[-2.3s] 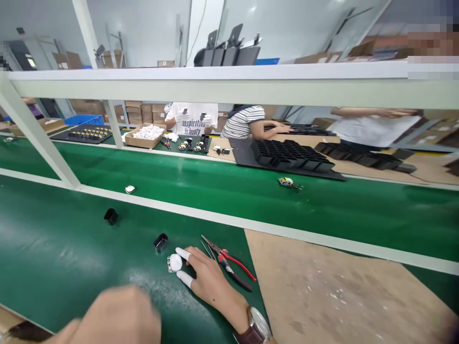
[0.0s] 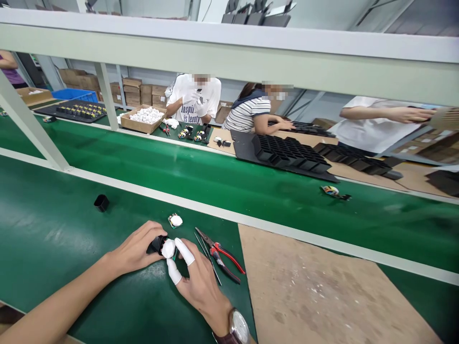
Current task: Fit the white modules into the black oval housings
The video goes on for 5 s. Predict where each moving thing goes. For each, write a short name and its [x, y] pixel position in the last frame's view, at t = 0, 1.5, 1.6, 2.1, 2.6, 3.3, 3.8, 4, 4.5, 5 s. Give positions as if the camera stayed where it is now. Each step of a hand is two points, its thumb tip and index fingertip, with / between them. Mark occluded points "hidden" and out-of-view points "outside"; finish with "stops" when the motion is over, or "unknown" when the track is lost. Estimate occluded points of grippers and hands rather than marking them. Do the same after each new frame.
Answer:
black oval housing: [156, 246] [156, 252] [155, 252] [156, 251] [163, 252] stops
metal tweezers: [208, 258] [208, 258] [208, 258] [208, 258] [196, 252] [182, 256] [181, 256] [180, 256] [181, 256] [186, 250]
left hand: [164, 251]/[167, 235] [164, 258]/[172, 248] [164, 259]/[171, 251] [165, 260]/[172, 251] [159, 257]/[170, 249] [165, 258]/[171, 248] [167, 260]/[173, 252] [167, 261]/[173, 252] [167, 260]/[173, 252] [164, 257]/[171, 249]
right hand: [177, 259]/[177, 238] [170, 260]/[166, 245] [171, 259]/[164, 244] [173, 260]/[164, 248] [203, 258]/[195, 255] [188, 259]/[178, 253] [187, 261]/[178, 262] [188, 262]/[181, 269] [189, 261]/[181, 266] [195, 255]/[185, 252]

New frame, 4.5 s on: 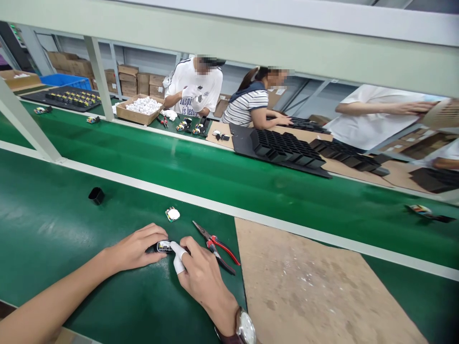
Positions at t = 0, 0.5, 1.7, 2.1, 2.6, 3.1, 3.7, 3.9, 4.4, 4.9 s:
white round module on circuit board: [164, 245] [162, 242] [174, 239] [177, 239] [176, 246] [169, 241] hidden hidden hidden hidden
black oval housing: [162, 247] [161, 244] [172, 241] [176, 241] [173, 248] [160, 243] [164, 235] [164, 234] [176, 235] [186, 233]
metal tweezers: [179, 249] [184, 243] [181, 246] [182, 247] [189, 246] [192, 248] [186, 248] [184, 249] [208, 254] [208, 254]
left hand: [164, 253]/[171, 245] [162, 250]/[169, 242] [159, 243]/[171, 237] [158, 242]/[172, 235] [163, 253]/[170, 243] [165, 254]/[169, 244] [159, 221]/[157, 224] [158, 218]/[155, 222] [157, 215]/[155, 219] [159, 214]/[155, 217]
right hand: [186, 254]/[178, 259] [193, 248]/[183, 245] [192, 257]/[180, 255] [190, 258]/[181, 261] [196, 252]/[186, 247] [172, 255]/[165, 246] [183, 244]/[181, 234] [186, 247]/[179, 238] [187, 249]/[179, 252] [167, 261]/[167, 267]

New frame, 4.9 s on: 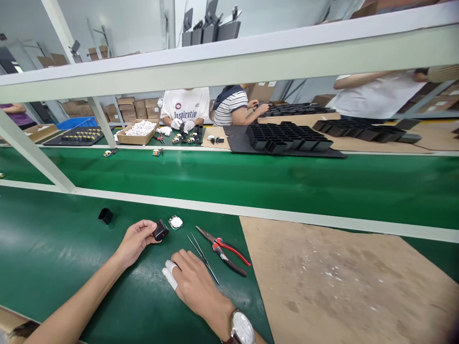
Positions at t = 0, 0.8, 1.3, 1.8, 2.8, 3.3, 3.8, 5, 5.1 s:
black oval housing: [160, 230] [174, 191] stops
white round module on circuit board: [176, 223] [176, 222] [176, 245] [174, 244] stops
black oval housing: [105, 216] [105, 216] [105, 216] [136, 233] [154, 246] [155, 248] [159, 247] [162, 244] [162, 246]
left hand: [158, 224]/[156, 228] [177, 217]/[176, 201] [154, 233]/[155, 213] [142, 233]/[147, 222] [165, 251]/[161, 242] [168, 258]/[167, 230] [167, 250]/[170, 229] [162, 253]/[165, 225] [164, 253]/[167, 226]
right hand: [174, 270]/[174, 276] [169, 274]/[172, 276] [177, 256]/[177, 249] [181, 256]/[174, 246] [209, 252]/[197, 242] [177, 254]/[174, 236] [185, 259]/[173, 246] [182, 253]/[174, 237] [181, 256]/[173, 236]

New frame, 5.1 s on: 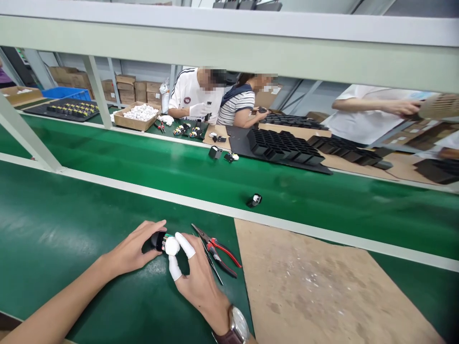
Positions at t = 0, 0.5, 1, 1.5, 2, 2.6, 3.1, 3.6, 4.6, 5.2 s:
black oval housing: [157, 241] [155, 242] [157, 243] [160, 245] [160, 248] [159, 249] [165, 248] stops
white round module on circuit board: outside outside outside outside outside outside outside outside [150, 219] [147, 222]
metal tweezers: [212, 264] [212, 264] [212, 264] [212, 264] [212, 264] [212, 264] [212, 264] [199, 244] [184, 253] [181, 250]
left hand: [158, 248]/[165, 221] [157, 245]/[165, 220] [158, 247]/[167, 222] [162, 251]/[168, 223] [161, 256]/[166, 224] [156, 253]/[167, 224] [156, 256]/[166, 224] [136, 202]/[133, 209] [148, 221]/[148, 205] [160, 256]/[167, 231]
right hand: [178, 254]/[175, 234] [177, 255]/[174, 234] [176, 254]/[173, 231] [176, 255]/[171, 234] [169, 257]/[164, 247] [176, 256]/[161, 241] [176, 252]/[174, 231] [208, 251]/[202, 251] [192, 259]/[182, 255] [194, 260]/[182, 259]

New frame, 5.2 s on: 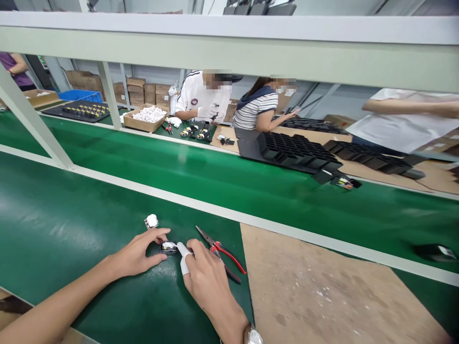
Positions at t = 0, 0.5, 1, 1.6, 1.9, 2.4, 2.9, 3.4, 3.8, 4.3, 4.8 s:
white round module on circuit board: [169, 246] [170, 247] [170, 251] [167, 250] [167, 250] [168, 251] hidden hidden hidden hidden [150, 168]
black oval housing: [169, 248] [169, 250] [169, 253] [165, 253] [165, 252] [167, 254] [159, 233] [149, 223] [147, 219] [148, 211] [149, 169]
metal tweezers: [184, 249] [183, 250] [185, 248] [185, 248] [186, 248] [186, 248] [186, 249] [189, 248] [188, 248] [193, 243] [201, 253]
left hand: [163, 255]/[170, 231] [163, 255]/[171, 232] [162, 257]/[171, 233] [162, 258]/[171, 236] [161, 258]/[169, 237] [161, 258]/[168, 238] [154, 229]/[156, 227] [145, 216]/[146, 215] [144, 213]/[145, 213] [147, 208]/[144, 205] [155, 171]/[150, 165]
right hand: [197, 261]/[185, 260] [195, 264]/[186, 266] [196, 256]/[185, 247] [176, 258]/[171, 254] [177, 258]/[171, 254] [175, 258]/[169, 246] [185, 250]/[182, 240] [203, 263]/[190, 251] [201, 261]/[189, 255] [201, 252]/[191, 246] [168, 266]/[168, 264]

